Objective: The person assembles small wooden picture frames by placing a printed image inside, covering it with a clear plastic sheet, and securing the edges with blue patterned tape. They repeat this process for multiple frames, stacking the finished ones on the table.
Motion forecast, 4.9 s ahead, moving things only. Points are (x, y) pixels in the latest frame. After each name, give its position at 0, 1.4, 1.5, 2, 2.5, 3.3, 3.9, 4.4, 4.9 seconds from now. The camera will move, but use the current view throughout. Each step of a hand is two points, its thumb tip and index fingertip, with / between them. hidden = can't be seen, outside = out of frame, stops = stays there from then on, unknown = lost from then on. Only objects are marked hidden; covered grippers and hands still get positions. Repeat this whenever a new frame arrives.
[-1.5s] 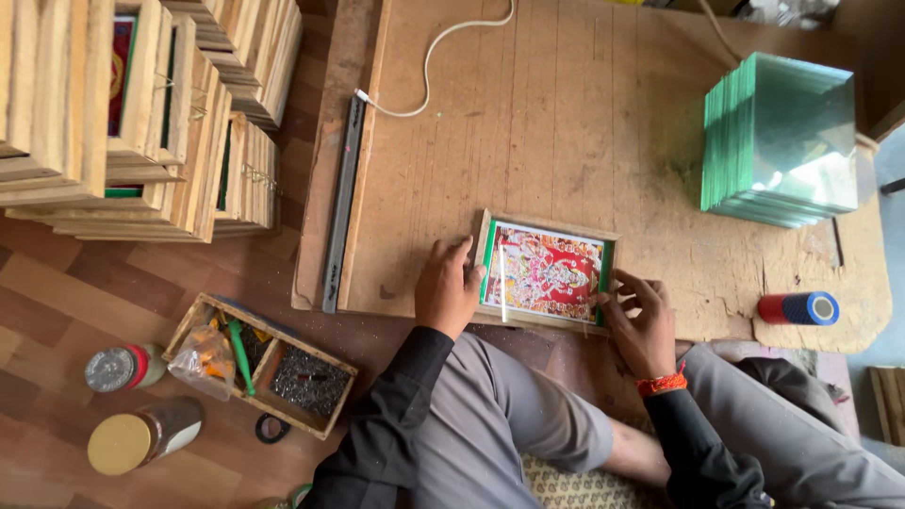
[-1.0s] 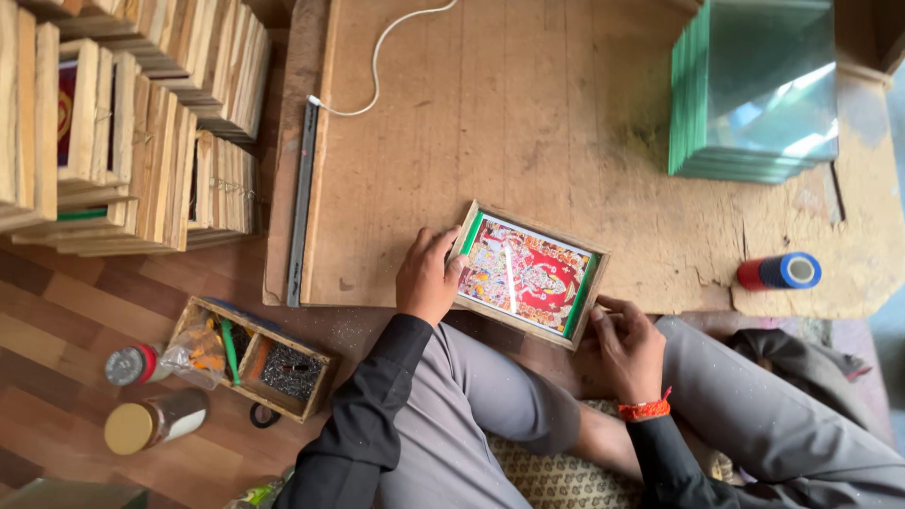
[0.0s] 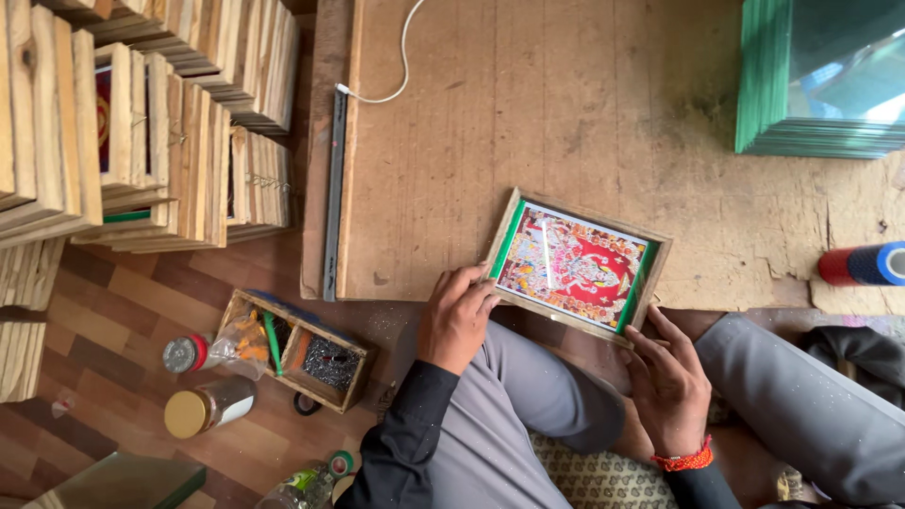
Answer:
small wooden frame with colorful deity picture: (575, 266) (585, 266) (586, 264) (596, 257) (596, 259) (587, 259) (591, 258) (591, 255) (594, 248)
left hand: (494, 297)/(491, 278) (524, 190)/(531, 182) (529, 180)/(537, 176) (540, 176)/(551, 166) (539, 207)/(553, 189) (511, 246)/(507, 213) (501, 277)/(501, 259) (501, 269)/(500, 258) (505, 255)/(505, 247)
right hand: (626, 354)/(630, 328) (628, 351)/(630, 333) (625, 348)/(627, 334) (630, 343)/(633, 331) (643, 352)/(652, 340) (686, 278)/(700, 267) (626, 352)/(634, 328) (625, 350)/(633, 328) (624, 343)/(636, 323)

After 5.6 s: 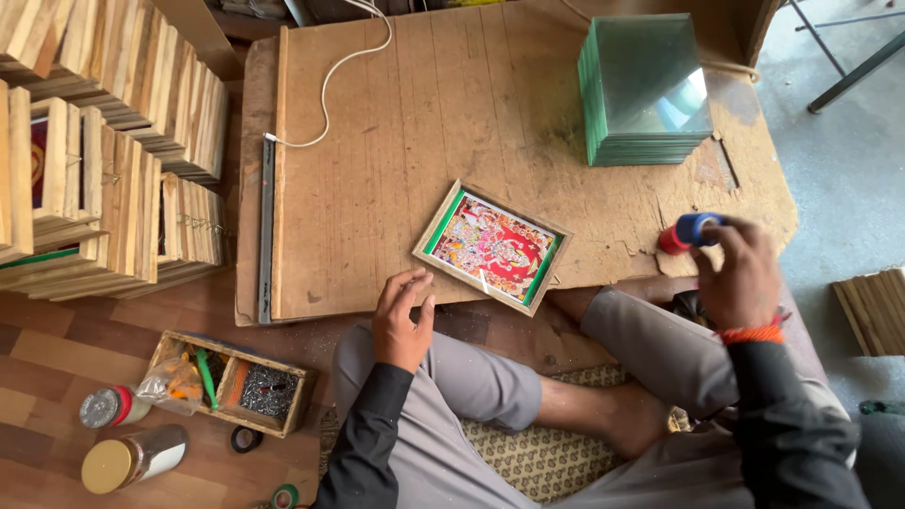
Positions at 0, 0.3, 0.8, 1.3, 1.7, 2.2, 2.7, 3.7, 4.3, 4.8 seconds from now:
blue patterned tape roll: (699, 229) (545, 366) (574, 426) outside outside outside outside (607, 507) (575, 463) (550, 431)
left hand: (429, 298)/(426, 274) (535, 397)/(540, 362) (572, 452)/(579, 390) outside/(645, 506) outside outside outside outside/(573, 495) (546, 477)/(536, 463) (542, 478)/(510, 426)
right hand: (691, 250)/(702, 231) (553, 376)/(543, 351) (594, 449)/(574, 428) (684, 455)/(645, 477) (675, 449)/(643, 500) (671, 493)/outside (656, 502)/outside (627, 448)/(604, 472) (581, 404)/(563, 425) (552, 369)/(544, 409)

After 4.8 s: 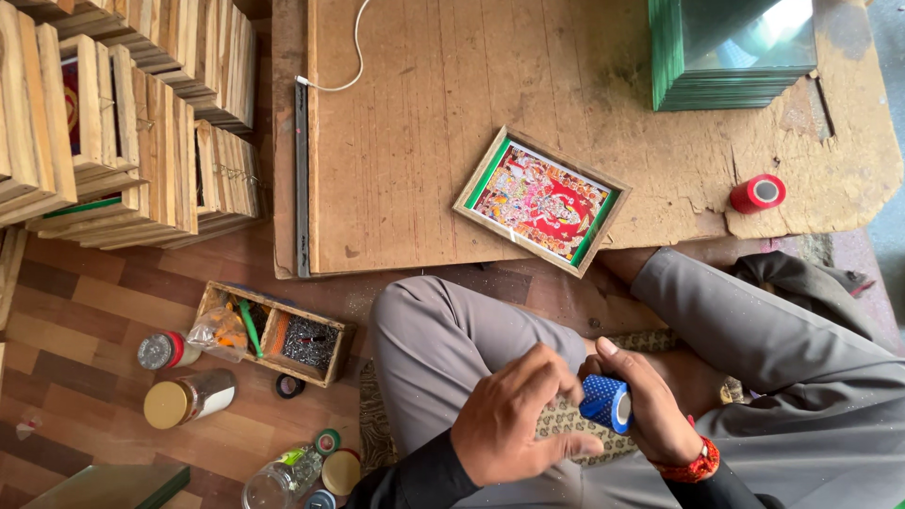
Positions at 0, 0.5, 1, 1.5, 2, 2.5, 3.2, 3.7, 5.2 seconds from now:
small wooden frame with colorful deity picture: (542, 201) (542, 201) (542, 201) (542, 201) (542, 201) (542, 201) (542, 201) (542, 201) (550, 224)
blue patterned tape roll: (605, 403) (598, 389) (536, 282) (590, 304) (601, 305) (599, 303) (599, 302) (590, 288) (608, 290)
left hand: (602, 455)/(566, 398) (582, 387)/(564, 386) (526, 293)/(521, 301) (446, 218)/(438, 228) (454, 210)/(439, 223) (455, 211)/(440, 223) (455, 211)/(442, 221) (455, 210)/(443, 220) (486, 234)/(470, 227)
right hand: (605, 337)/(594, 378) (590, 330)/(572, 376) (532, 313)/(535, 282) (578, 314)/(580, 284) (594, 317)/(586, 279) (591, 317)/(581, 276) (590, 317)/(576, 272) (588, 307)/(581, 274) (594, 259)/(586, 241)

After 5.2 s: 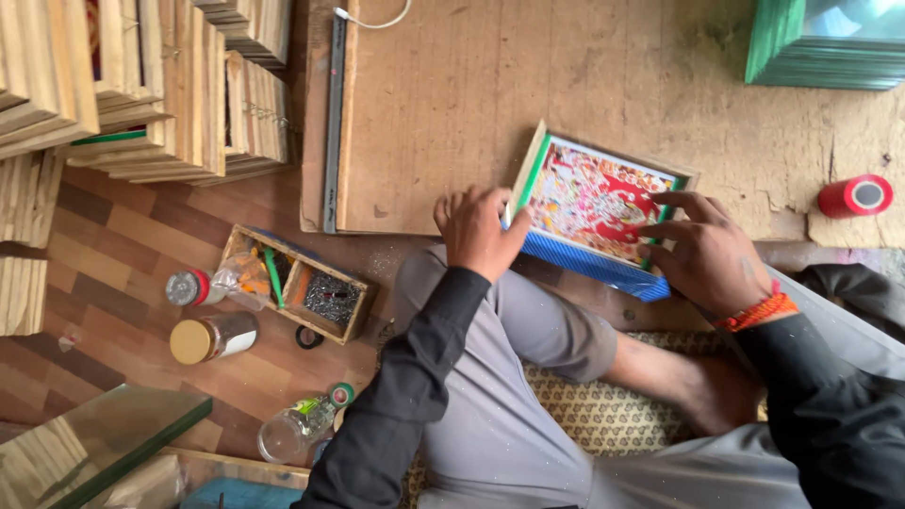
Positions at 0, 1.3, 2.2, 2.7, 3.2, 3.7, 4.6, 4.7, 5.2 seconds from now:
left hand: (526, 210)/(509, 200) (536, 265)/(542, 206) (539, 263)/(545, 206) (534, 265)/(543, 209) (527, 267)/(543, 210) (504, 255)/(543, 209) (490, 242)/(540, 215) (489, 240)/(542, 213) (504, 232)/(544, 208)
right hand: (645, 252)/(639, 231) (637, 287)/(642, 246) (642, 287)/(645, 250) (644, 290)/(644, 251) (654, 296)/(646, 250) (601, 275)/(601, 237) (527, 258)/(541, 175) (580, 271)/(581, 191) (578, 293)/(590, 267)

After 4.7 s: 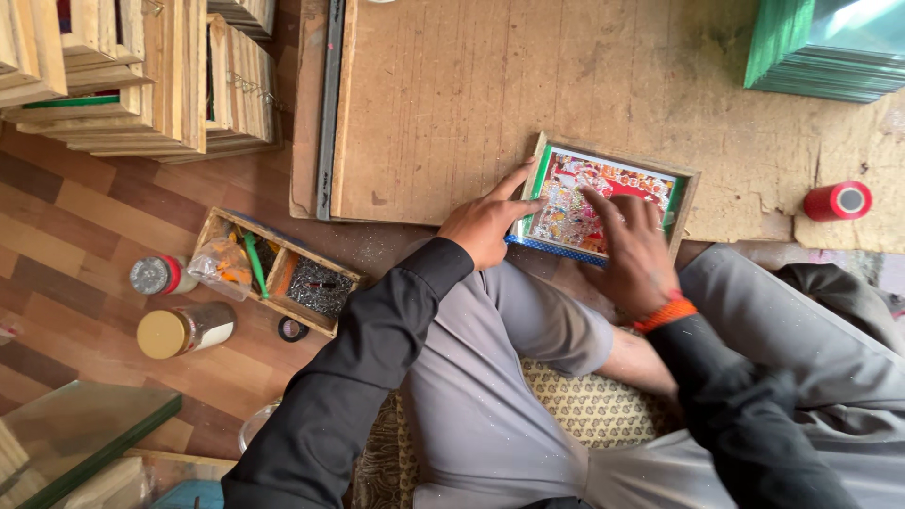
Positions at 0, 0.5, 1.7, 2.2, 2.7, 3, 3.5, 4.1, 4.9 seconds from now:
small wooden frame with colorful deity picture: (602, 206) (605, 210) (553, 322) (533, 333) (561, 330) (583, 343) (588, 347) (581, 331) (636, 408)
blue patterned tape roll: (657, 286) (657, 286) (510, 250) (446, 279) (442, 263) (441, 261) (437, 266) (435, 264) (490, 296)
left hand: (490, 232)/(544, 206) (505, 224)/(546, 201) (489, 267)/(497, 265) (467, 298)/(460, 256) (510, 327)/(447, 235) (513, 319)/(452, 233) (511, 323)/(449, 235) (507, 322)/(442, 232) (536, 372)/(502, 265)
right hand: (581, 265)/(589, 186) (581, 287)/(589, 261) (566, 351)/(573, 325) (551, 356)/(555, 332) (547, 353)/(551, 303) (511, 352)/(512, 298) (513, 335)/(503, 290) (653, 378)/(664, 352) outside

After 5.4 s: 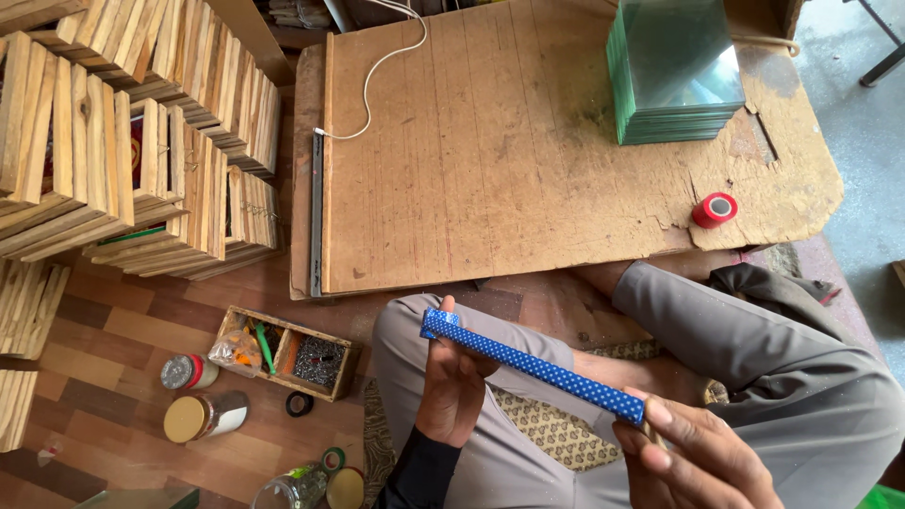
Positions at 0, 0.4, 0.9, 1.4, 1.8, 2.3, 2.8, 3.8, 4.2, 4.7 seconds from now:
small wooden frame with colorful deity picture: (544, 373) (524, 342) (535, 311) (525, 300) (535, 303) (539, 303) (558, 306) (549, 308) (546, 322) (521, 319)
blue patterned tape roll: (440, 325) (369, 294) (496, 240) (420, 223) (428, 231) (439, 236) (470, 235) (461, 236) (444, 261) (445, 264)
left hand: (471, 370)/(447, 304) (450, 342)/(385, 260) (539, 308)/(497, 208) (468, 241)/(423, 193) (480, 247)/(429, 200) (490, 251)/(434, 202) (518, 247)/(466, 198) (519, 259)/(466, 199) (504, 273)/(447, 227) (499, 268)/(445, 230)
right hand: (619, 424)/(660, 441) (574, 388)/(609, 334) (534, 327)/(545, 306) (544, 316)/(559, 289) (550, 321)/(566, 296) (557, 323)/(569, 300) (631, 281)/(621, 267) (567, 277)/(572, 276) (560, 301)/(549, 286) (531, 314)/(513, 271)

